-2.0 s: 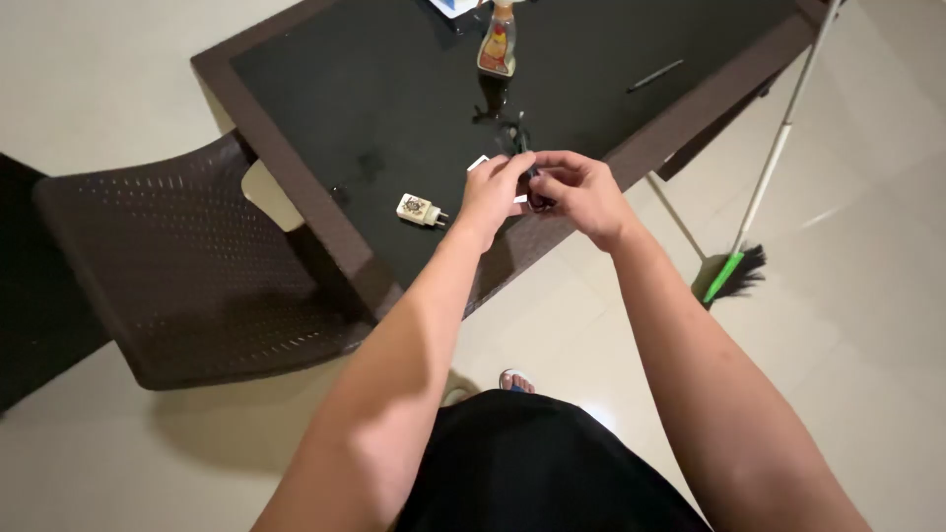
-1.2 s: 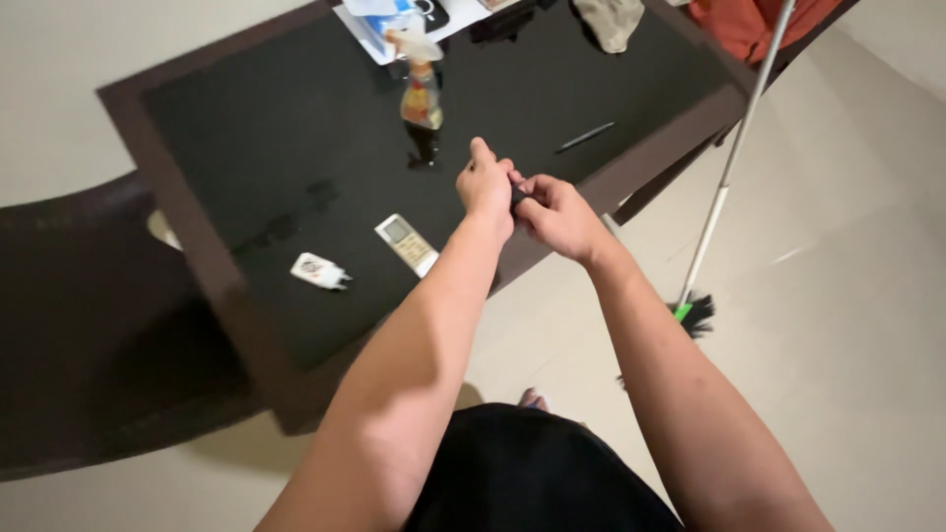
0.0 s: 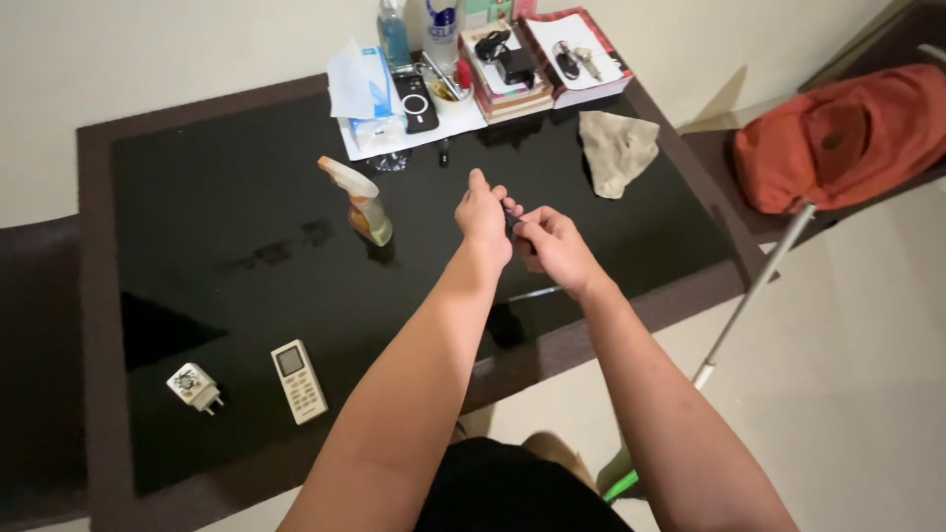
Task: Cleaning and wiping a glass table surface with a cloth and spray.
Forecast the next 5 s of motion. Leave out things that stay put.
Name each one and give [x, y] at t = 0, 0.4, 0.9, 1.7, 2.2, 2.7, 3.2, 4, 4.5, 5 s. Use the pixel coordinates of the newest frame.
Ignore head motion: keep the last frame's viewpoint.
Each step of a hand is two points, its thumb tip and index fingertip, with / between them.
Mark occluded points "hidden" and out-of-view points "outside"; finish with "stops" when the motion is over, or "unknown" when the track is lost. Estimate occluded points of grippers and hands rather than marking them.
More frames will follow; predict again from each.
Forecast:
black coiled cable: [511, 220] [504, 172] [524, 79] [508, 38] [495, 49] [487, 62] [490, 47] [508, 20] [506, 29] [527, 25]
left hand: [475, 170]/[492, 186] [462, 144]/[478, 159] [505, 106]/[510, 114] [495, 75]/[483, 74] [489, 94]/[477, 94] [483, 106]/[469, 101] [485, 92]/[476, 94] [503, 69]/[496, 67] [497, 78]/[489, 76] [490, 69]/[485, 72]
right hand: [519, 224]/[524, 229] [506, 186]/[511, 191] [528, 118]/[525, 130] [507, 76]/[500, 72] [498, 90]/[489, 92] [495, 98]/[491, 98] [491, 101]/[491, 102] [506, 63]/[507, 67] [502, 71]/[503, 70] [510, 46]/[505, 56]

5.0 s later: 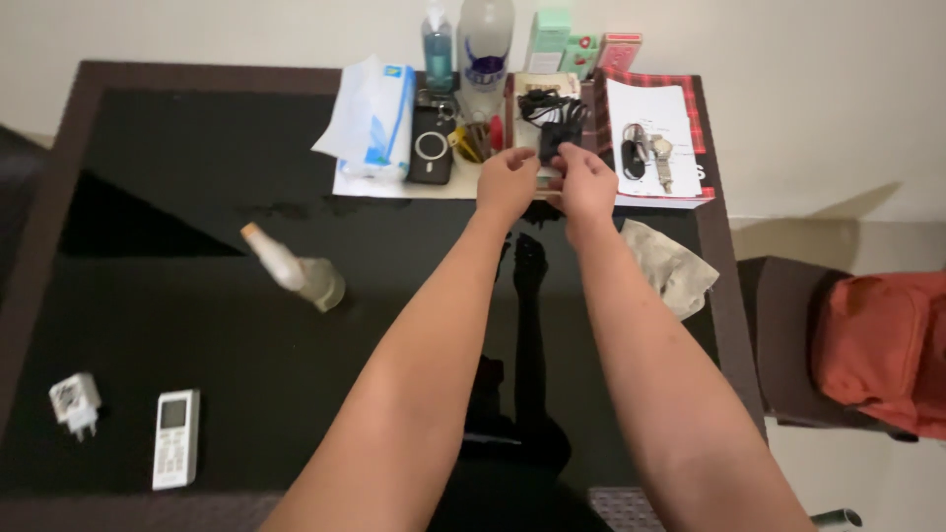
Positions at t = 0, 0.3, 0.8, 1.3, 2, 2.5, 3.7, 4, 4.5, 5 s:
white charger plug: [75, 402] [75, 402] [75, 402] [75, 402] [75, 402] [158, 422] [133, 438] [241, 455] [531, 306] [724, 109]
left hand: [534, 159]/[530, 154] [495, 157]/[497, 158] [229, 238]/[272, 267] [78, 363]/[116, 355] [75, 422]/[142, 411] [119, 413]/[171, 398] [178, 348]/[239, 347] [305, 335]/[333, 356] [543, 233]/[544, 247] [679, 110]/[667, 112]
right hand: [565, 147]/[558, 153] [566, 142]/[524, 150] [418, 209]/[342, 207] [208, 366]/[143, 336] [145, 355]/[155, 359] [124, 368]/[171, 382] [202, 394]/[205, 393] [338, 369]/[327, 362] [545, 286]/[548, 268] [688, 124]/[684, 120]

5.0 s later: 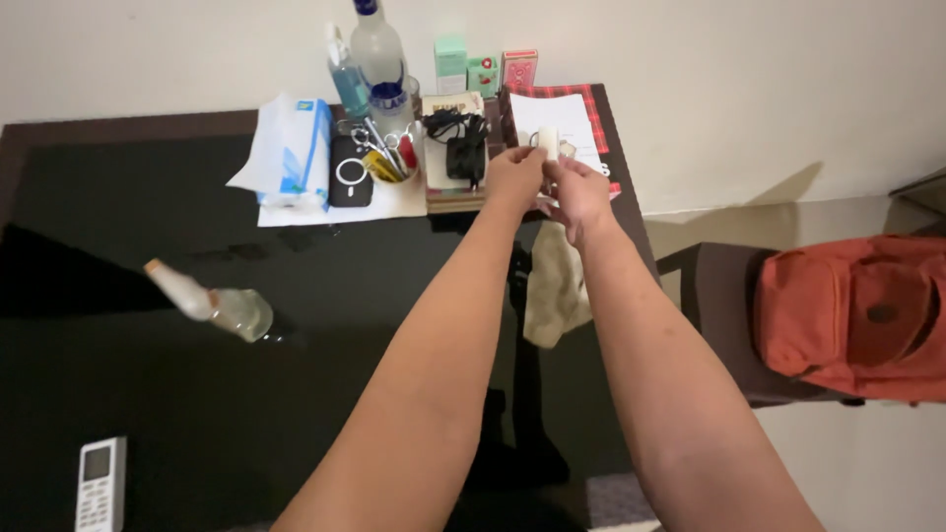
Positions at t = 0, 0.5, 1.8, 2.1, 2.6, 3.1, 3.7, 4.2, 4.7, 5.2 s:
beige cloth: [556, 287] [556, 287] [556, 287] [563, 268] [501, 311] [294, 428] outside outside outside outside
left hand: [543, 149]/[538, 152] [546, 140]/[531, 130] [525, 186]/[518, 193] [543, 289]/[520, 283] [489, 243]/[483, 272] [307, 330]/[325, 320] [59, 461]/[112, 436] [93, 450]/[118, 412] outside outside
right hand: [548, 161]/[549, 158] [547, 156]/[557, 137] [556, 193]/[566, 204] [542, 298]/[561, 273] [508, 256]/[495, 269] [373, 322]/[364, 328] [172, 443]/[206, 422] [73, 521]/[99, 500] [206, 438]/[236, 403] [239, 423]/[241, 397]

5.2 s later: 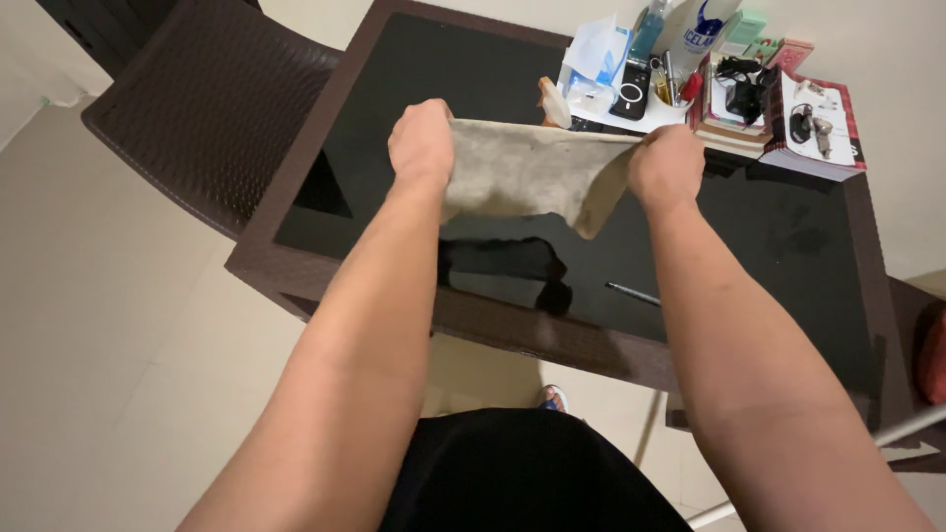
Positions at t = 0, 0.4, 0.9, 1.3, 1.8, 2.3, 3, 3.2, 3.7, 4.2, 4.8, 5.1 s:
beige cloth: [535, 174] [540, 173] [538, 166] [536, 178] [534, 198] [538, 195] [539, 189] [537, 190] [541, 189] [545, 157] [578, 145] [584, 164]
left hand: [439, 121]/[448, 123] [423, 120]/[429, 123] [465, 95]/[459, 113] [482, 118]/[480, 133] [543, 132]/[541, 140] [557, 144]/[545, 136] [550, 128]/[547, 125] [551, 131]/[544, 124] [553, 129]/[546, 132] [519, 132]/[495, 120] [558, 114]/[560, 125] [525, 106]/[552, 112]
right hand: [648, 147]/[643, 142] [651, 136]/[659, 140] [614, 115]/[609, 129] [584, 110]/[580, 119] [559, 119]/[559, 131] [558, 116]/[560, 129] [555, 115]/[558, 122] [562, 126]/[559, 125] [563, 134]/[559, 133] [571, 99]/[574, 97] [650, 78]/[625, 83] [611, 117]/[590, 114]

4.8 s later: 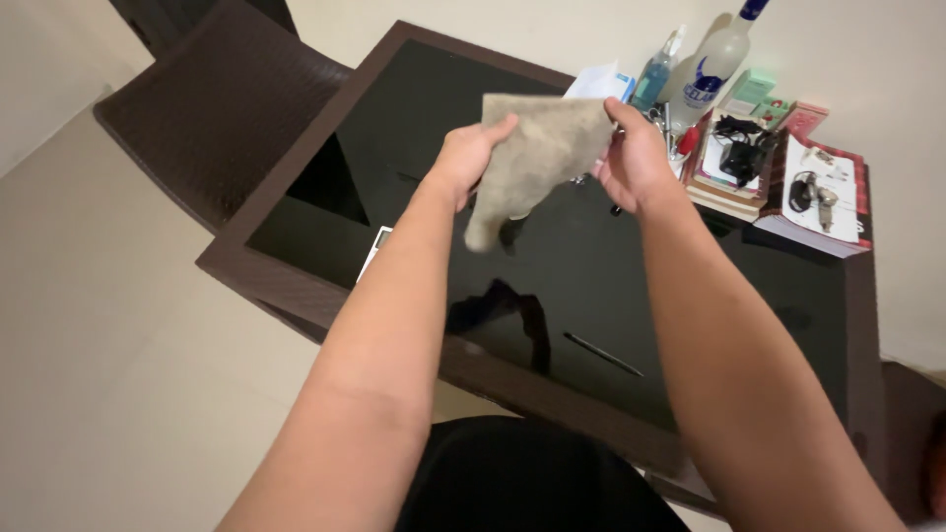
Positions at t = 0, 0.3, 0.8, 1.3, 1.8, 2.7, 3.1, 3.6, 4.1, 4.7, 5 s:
beige cloth: [535, 155] [539, 175] [522, 194] [519, 212] [527, 201] [501, 243] [513, 247] [490, 252] [528, 267] stops
black pen: [603, 353] [603, 353] [603, 353] [603, 353] [603, 353] [603, 353] [603, 353] [603, 353] [603, 353] [569, 287] [569, 283]
left hand: [517, 121]/[524, 134] [487, 108]/[517, 120] [507, 179]/[501, 134] [498, 207]/[488, 164] [501, 200]/[489, 188] [503, 199]/[510, 213] [522, 213]/[505, 198] [502, 197]/[519, 221] [533, 230]/[547, 246] [531, 245]/[520, 263] [528, 240]/[519, 258]
right hand: [613, 100]/[591, 101] [571, 133]/[556, 128] [559, 179]/[554, 142] [555, 216]/[554, 202] [567, 201]/[568, 195] [484, 250]/[506, 215] [536, 206]/[524, 213] [567, 183]/[493, 221] [578, 241]/[575, 248] [577, 301]/[578, 288] [586, 298]/[589, 291]

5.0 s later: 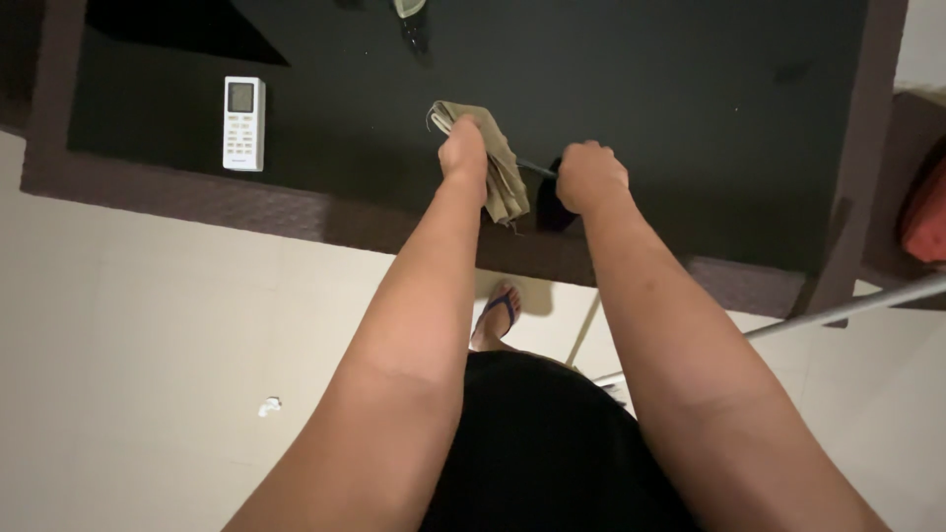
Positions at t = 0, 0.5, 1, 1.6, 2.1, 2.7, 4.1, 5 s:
beige cloth: [491, 160] [514, 85] outside outside outside [571, 2] [334, 149] [259, 217]
black pen: [541, 170] [619, 48] outside outside outside [613, 24] [481, 68] [481, 68]
white remote control: [244, 123] [244, 123] [244, 123] [244, 123] [244, 123] [244, 123] [244, 123] [279, 177]
left hand: [472, 116]/[471, 137] [500, 25]/[501, 42] outside outside outside outside [319, 82]/[311, 116] [238, 169]/[252, 181]
right hand: [571, 181]/[576, 166] [618, 72]/[621, 63] outside outside outside outside/[607, 2] [362, 69]/[371, 105] [207, 122]/[241, 158]

